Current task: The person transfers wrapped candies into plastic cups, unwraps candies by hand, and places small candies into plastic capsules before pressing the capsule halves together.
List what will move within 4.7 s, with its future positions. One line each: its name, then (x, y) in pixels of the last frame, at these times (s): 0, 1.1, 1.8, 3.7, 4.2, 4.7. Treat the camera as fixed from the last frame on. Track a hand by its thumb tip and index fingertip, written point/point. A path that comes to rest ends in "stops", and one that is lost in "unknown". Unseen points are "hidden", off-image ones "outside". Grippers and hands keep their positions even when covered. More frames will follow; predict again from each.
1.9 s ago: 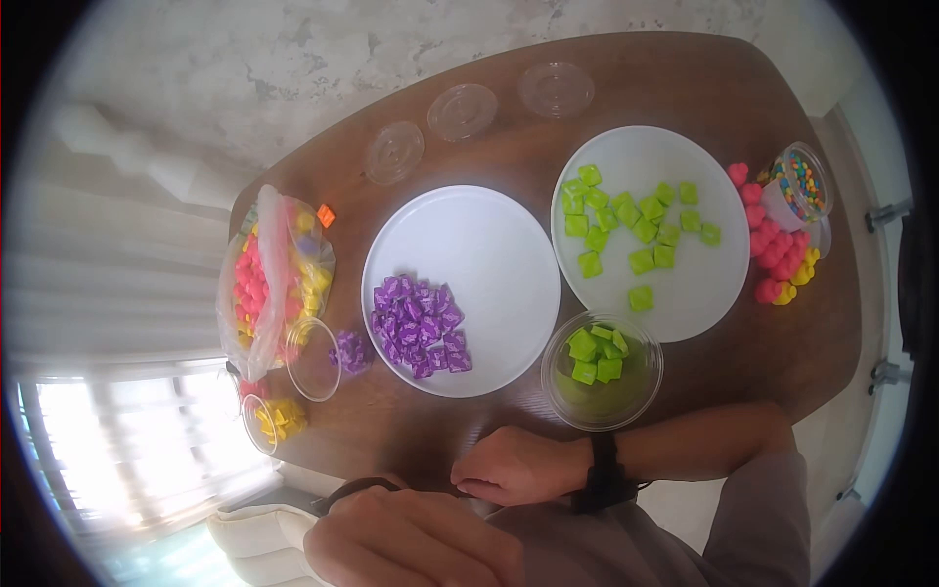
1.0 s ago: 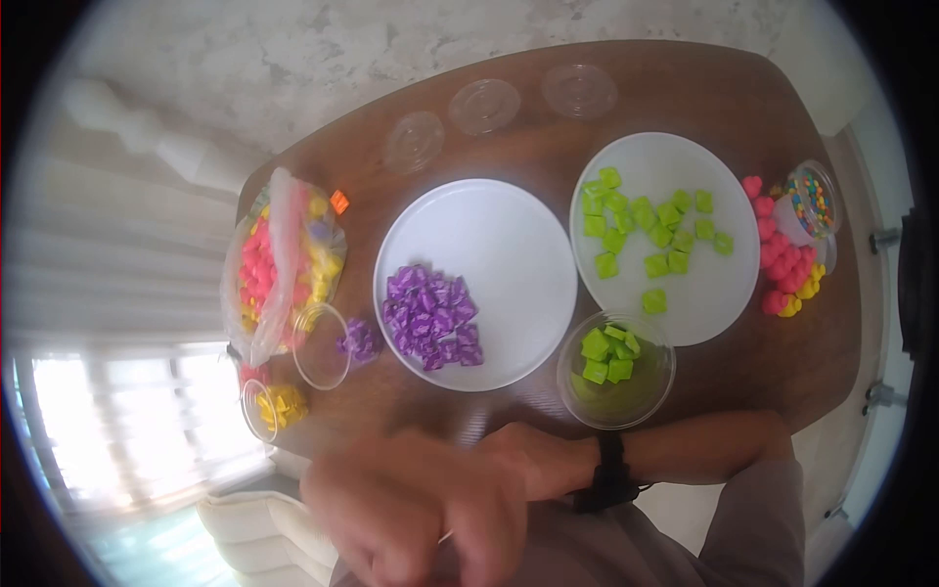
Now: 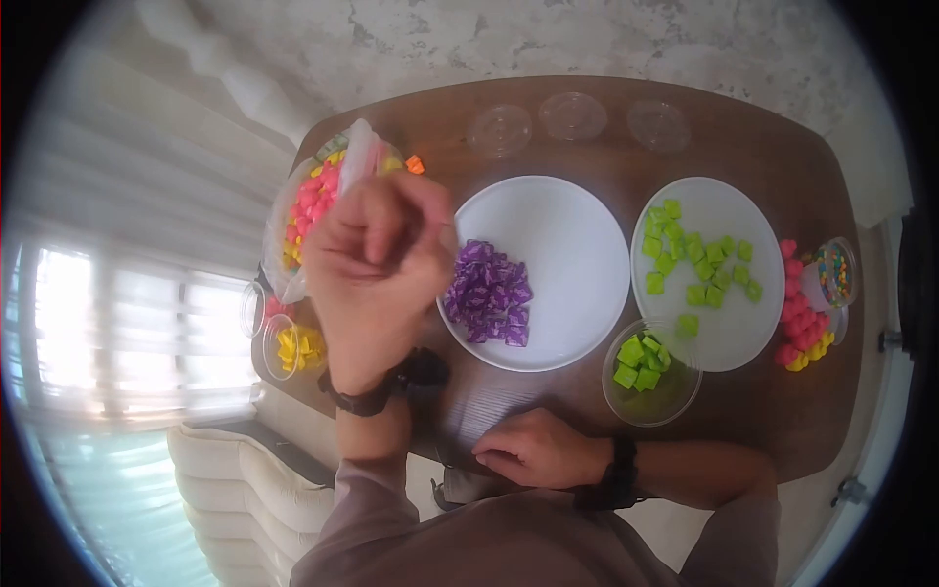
left hand: (449, 238)/(383, 258) (420, 181)/(433, 155) (425, 197)/(433, 180) (212, 396)/(533, 371) (190, 309)/(518, 252) (363, 305)/(498, 238)

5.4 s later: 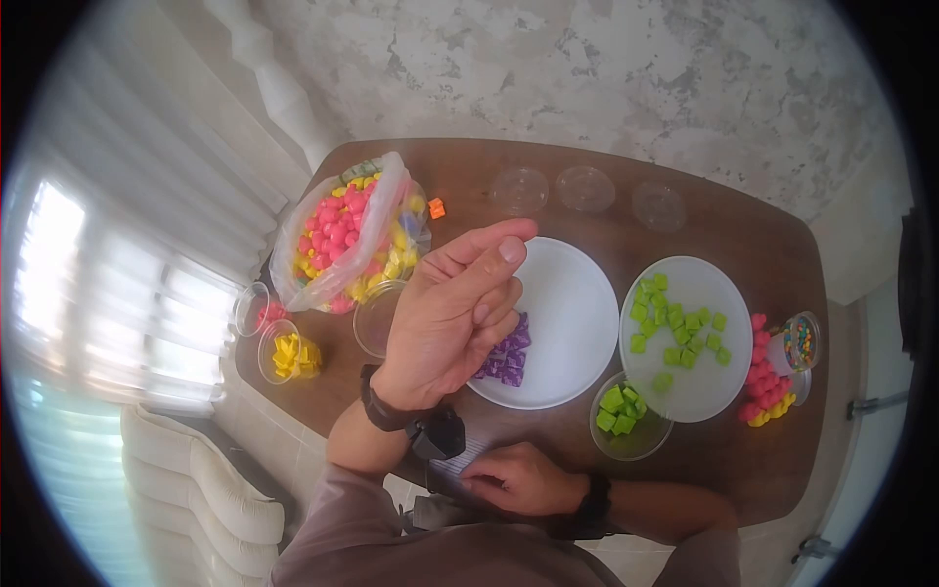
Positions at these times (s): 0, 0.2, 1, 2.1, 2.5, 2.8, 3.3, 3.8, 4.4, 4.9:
left hand: (504, 243)/(529, 224) (510, 248)/(529, 222) (472, 230)/(513, 245) (278, 476)/(271, 480) (331, 477)/(334, 457) (346, 478)/(344, 455) (368, 477)/(354, 453) (396, 537)/(409, 509) outside outside

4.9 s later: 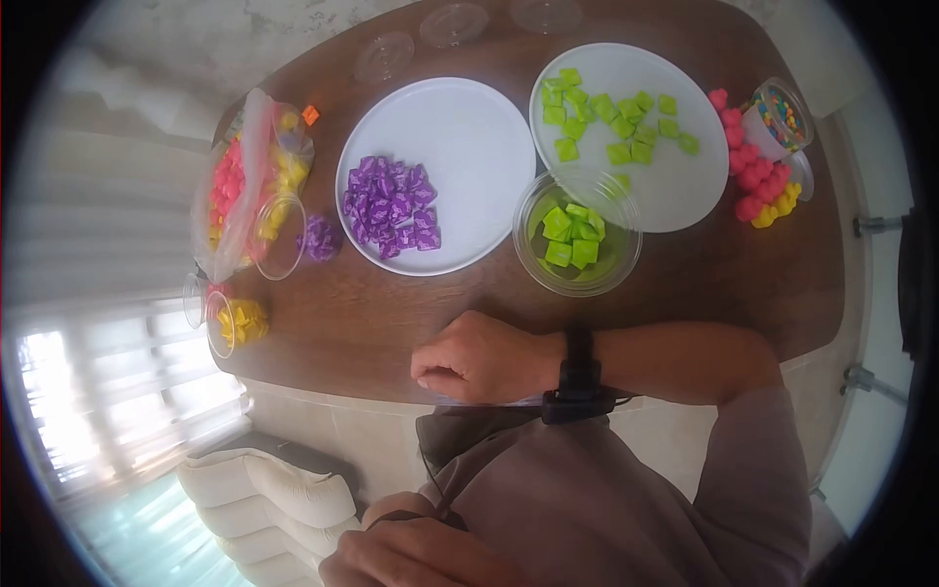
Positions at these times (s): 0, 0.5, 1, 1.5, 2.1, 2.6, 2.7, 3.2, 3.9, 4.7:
left hand: outside outside outside outside outside outside outside outside (341, 423)/(317, 448) (270, 428)/(265, 411)

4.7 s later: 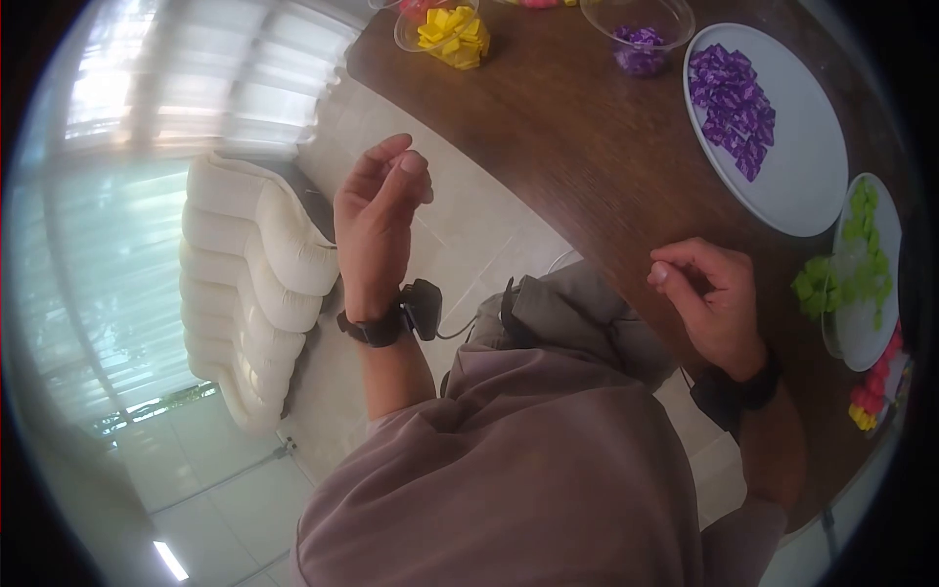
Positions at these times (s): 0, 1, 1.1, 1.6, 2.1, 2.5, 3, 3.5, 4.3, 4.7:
left hand: (407, 165)/(409, 142) outside unknown

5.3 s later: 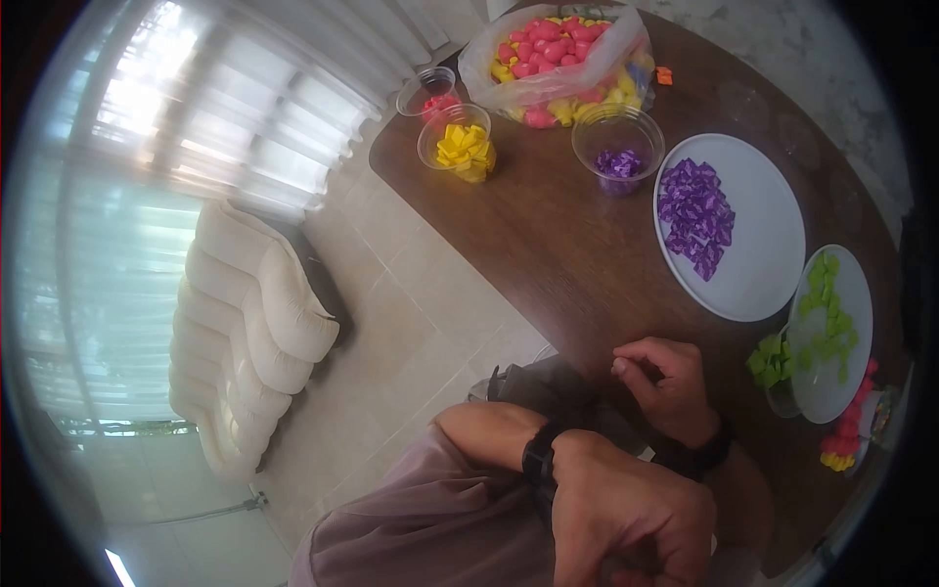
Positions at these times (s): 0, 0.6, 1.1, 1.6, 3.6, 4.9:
left hand: outside/(617, 574) outside/(634, 580) outside/(622, 580) outside/(623, 576) outside/(647, 563) outside/(656, 540)

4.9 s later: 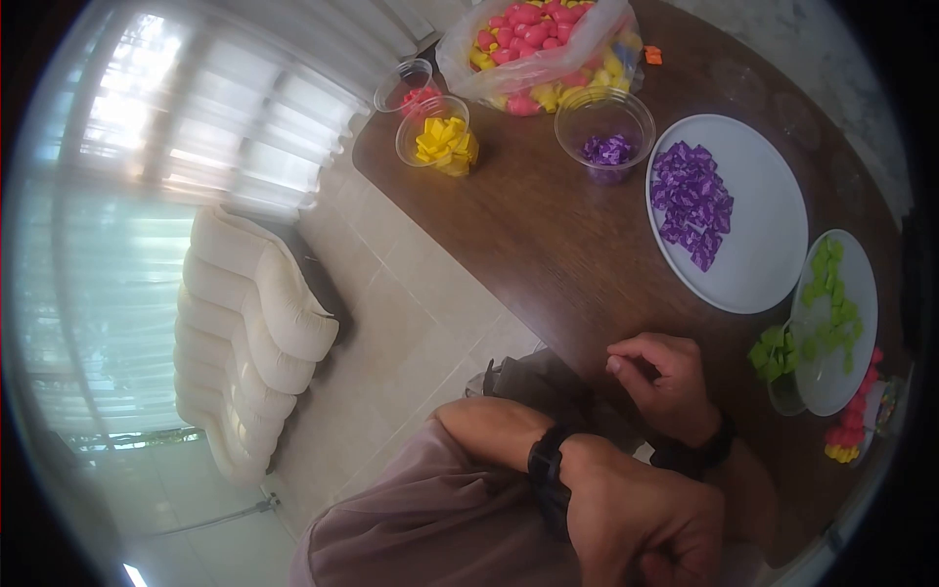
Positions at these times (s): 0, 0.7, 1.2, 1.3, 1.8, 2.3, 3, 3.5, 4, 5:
left hand: outside/(641, 559) outside/(491, 574) (525, 511)/(465, 450) (525, 486)/(457, 421) (369, 269)/(347, 264) (381, 236)/(361, 218) outside outside outside outside/(626, 580)

